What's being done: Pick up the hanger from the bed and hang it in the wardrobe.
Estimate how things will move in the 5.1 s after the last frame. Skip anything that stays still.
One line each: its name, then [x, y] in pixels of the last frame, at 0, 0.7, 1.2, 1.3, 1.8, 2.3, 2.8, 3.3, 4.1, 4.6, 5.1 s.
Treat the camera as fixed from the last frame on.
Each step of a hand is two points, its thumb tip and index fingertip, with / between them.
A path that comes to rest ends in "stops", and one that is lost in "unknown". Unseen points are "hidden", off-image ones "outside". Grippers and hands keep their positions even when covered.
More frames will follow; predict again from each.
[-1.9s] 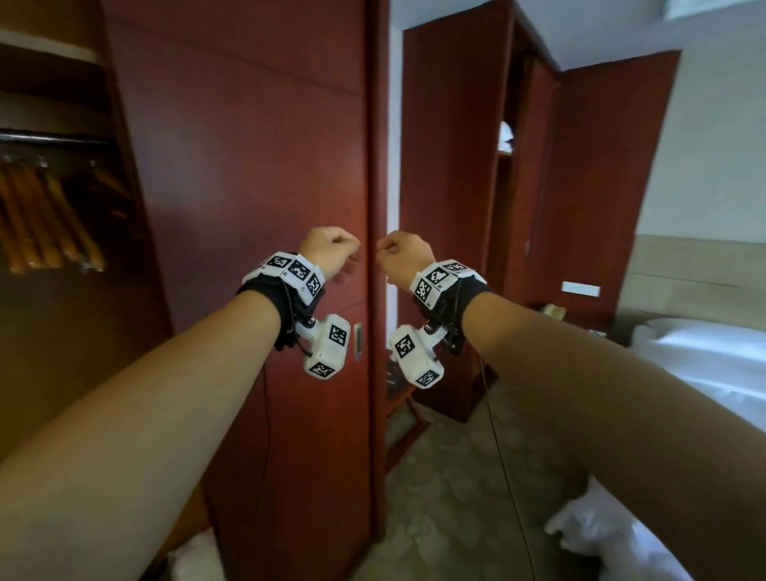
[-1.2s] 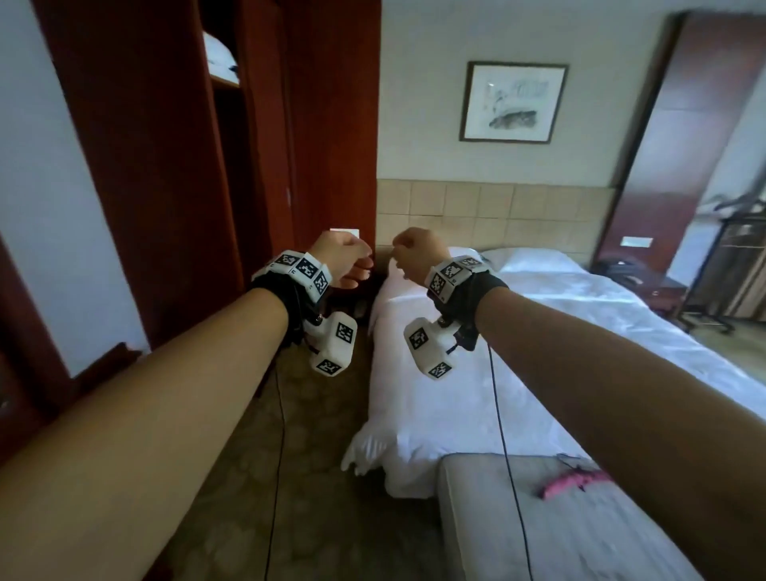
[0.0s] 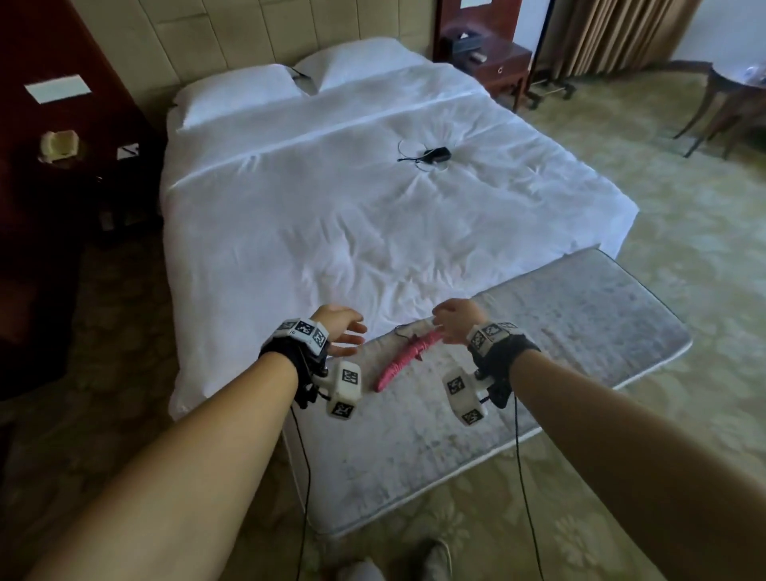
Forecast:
red padded hanger: [415, 347] [415, 347] [415, 347] [416, 347] [426, 333] [376, 280] [269, 245] outside hidden hidden hidden
left hand: [361, 317]/[363, 321] [374, 345]/[377, 343] [387, 378]/[381, 385] [387, 376]/[387, 378] [387, 354]/[386, 352] [367, 286]/[365, 294] [301, 235]/[299, 243] outside unknown
right hand: [438, 317]/[435, 320] [422, 348]/[415, 348] [407, 367]/[403, 369] [406, 368]/[403, 370] [392, 339]/[394, 345] [379, 307]/[372, 301] [320, 273]/[314, 275] [14, 370]/[21, 369] unknown

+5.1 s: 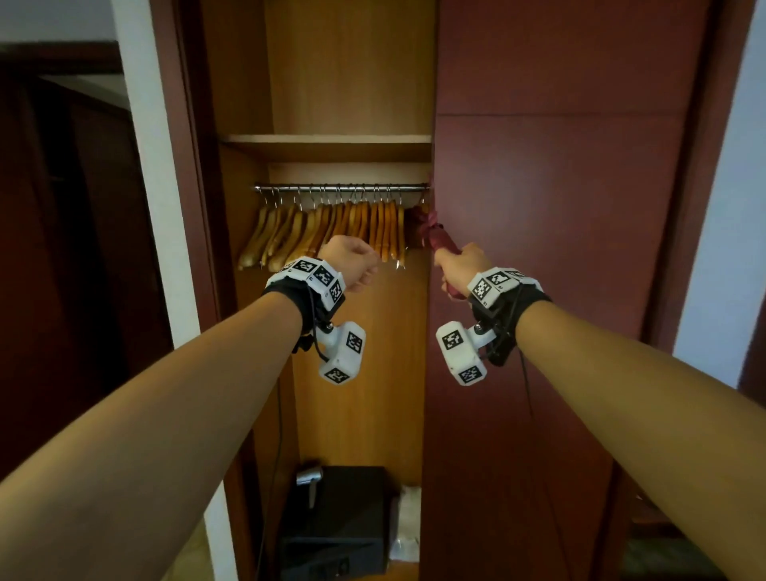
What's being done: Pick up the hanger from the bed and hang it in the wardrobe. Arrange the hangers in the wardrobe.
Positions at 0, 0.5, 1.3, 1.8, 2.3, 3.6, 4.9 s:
red padded hanger: [438, 237] [398, 224] [395, 210] [396, 212] [400, 211] [411, 223] [411, 223]
left hand: [376, 256]/[379, 257] [363, 236]/[365, 238] [369, 225]/[371, 225] [386, 228]/[387, 222] [379, 232]/[378, 224] [356, 240]/[353, 227] [345, 251]/[352, 240]
right hand: [435, 255]/[445, 263] [399, 245]/[411, 242] [404, 213]/[406, 222] [405, 217]/[413, 216] [400, 218]/[406, 212] [353, 231]/[353, 228] [349, 233]/[355, 237]

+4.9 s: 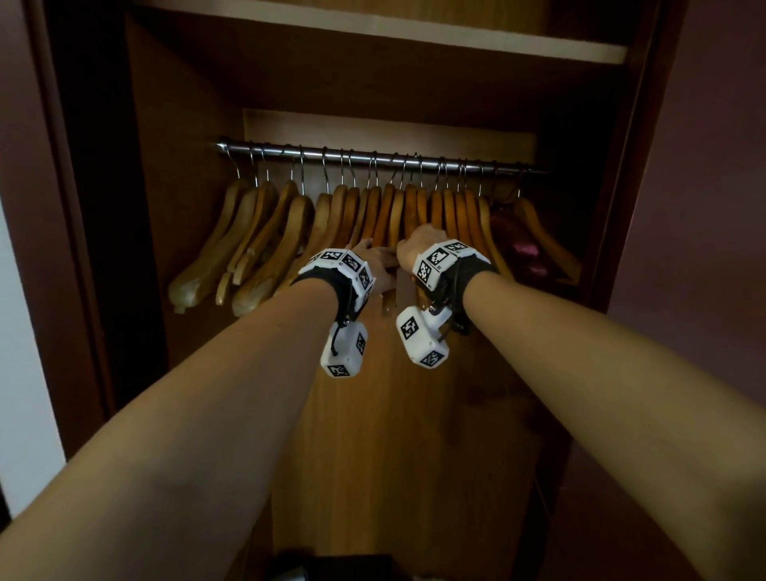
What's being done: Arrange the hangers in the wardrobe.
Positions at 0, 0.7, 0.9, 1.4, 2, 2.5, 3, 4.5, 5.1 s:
orange-brown wooden hanger: [410, 228] [409, 242] [409, 250] [429, 251] [510, 280] [563, 309] [500, 264] [454, 200] [472, 207]
left hand: [399, 279]/[405, 257] [393, 297]/[399, 257] [395, 289]/[398, 257] [431, 280]/[434, 244] [536, 298]/[530, 281] [578, 320]/[518, 272] [498, 277]/[440, 281] [394, 207]/[390, 211] [408, 239]/[407, 238]
right hand: [408, 245]/[415, 253] [414, 255]/[421, 264] [414, 265]/[421, 271] [455, 267]/[464, 281] [620, 324]/[618, 294] [763, 339]/[750, 314] [718, 289]/[701, 274] [464, 278]/[465, 270] [465, 264]/[468, 264]

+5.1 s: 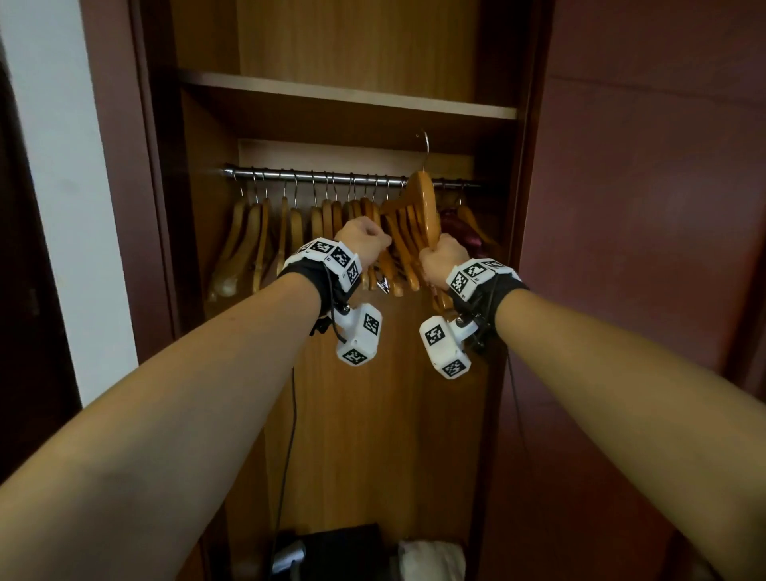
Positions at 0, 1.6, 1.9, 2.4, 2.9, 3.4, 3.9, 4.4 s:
orange-brown wooden hanger: [425, 213] [388, 218] [387, 221] [384, 221] [384, 221] [384, 221] hidden hidden
orange-brown wooden hanger: hidden hidden hidden [374, 230] [363, 228] [365, 227] [375, 233] [407, 244]
left hand: [386, 235]/[385, 234] [384, 261]/[385, 247] [382, 258]/[381, 240] [365, 264]/[361, 242] [357, 266]/[358, 246] [362, 266]/[363, 246] [360, 264]/[361, 245] [435, 247]/[415, 235]
right hand: [423, 249]/[425, 250] [384, 229]/[388, 220] [392, 225]/[401, 229] [392, 241]/[398, 234] [361, 256]/[371, 243] [370, 244]/[377, 243] [393, 248]/[394, 241] [463, 266]/[449, 245]

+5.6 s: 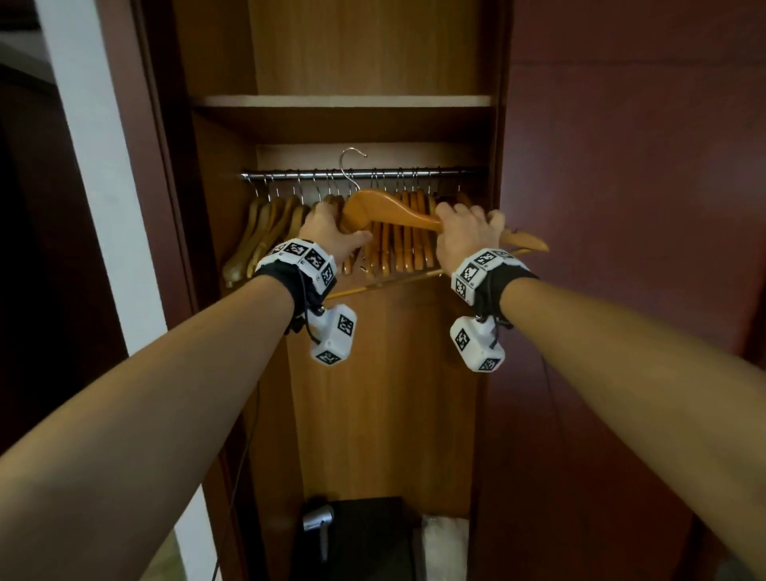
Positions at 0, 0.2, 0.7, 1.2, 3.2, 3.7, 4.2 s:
orange-brown wooden hanger: [377, 211] [355, 209] [298, 193] [319, 203] hidden hidden [358, 213]
left hand: [370, 232]/[343, 219] [352, 237]/[341, 231] [306, 208]/[308, 198] [334, 210]/[332, 191] [352, 247]/[345, 228] unknown
right hand: [449, 233]/[436, 217] [431, 224]/[420, 209] [328, 250]/[333, 245] [318, 261]/[335, 260] unknown

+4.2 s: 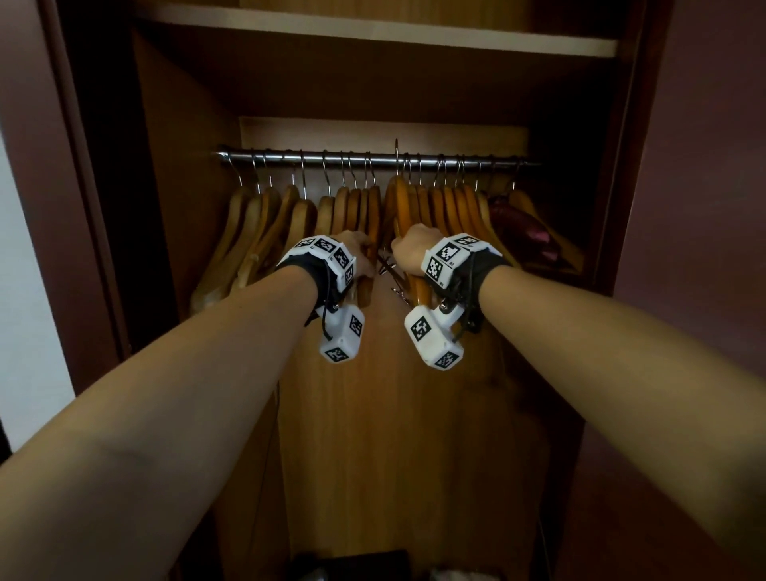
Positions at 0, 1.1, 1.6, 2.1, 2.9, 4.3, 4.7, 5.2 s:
orange-brown wooden hanger: [401, 213] [389, 213] [387, 202] [385, 207] [377, 208] hidden hidden hidden
light wooden hanger: hidden hidden [279, 207] [279, 207] [279, 207] [275, 208] [274, 233] [286, 238]
left hand: [372, 271]/[369, 239] [372, 268]/[372, 244] [368, 268]/[370, 241] [375, 270]/[377, 248] [293, 231]/[295, 232] [258, 247]/[265, 242] [261, 250]/[271, 247] [272, 258]/[278, 247]
right hand: [402, 238]/[408, 253] [396, 241]/[400, 256] [384, 230]/[389, 245] [386, 235]/[397, 225] [319, 237]/[317, 237] [277, 233]/[293, 224] [283, 248]/[298, 223] [322, 242]/[325, 243]

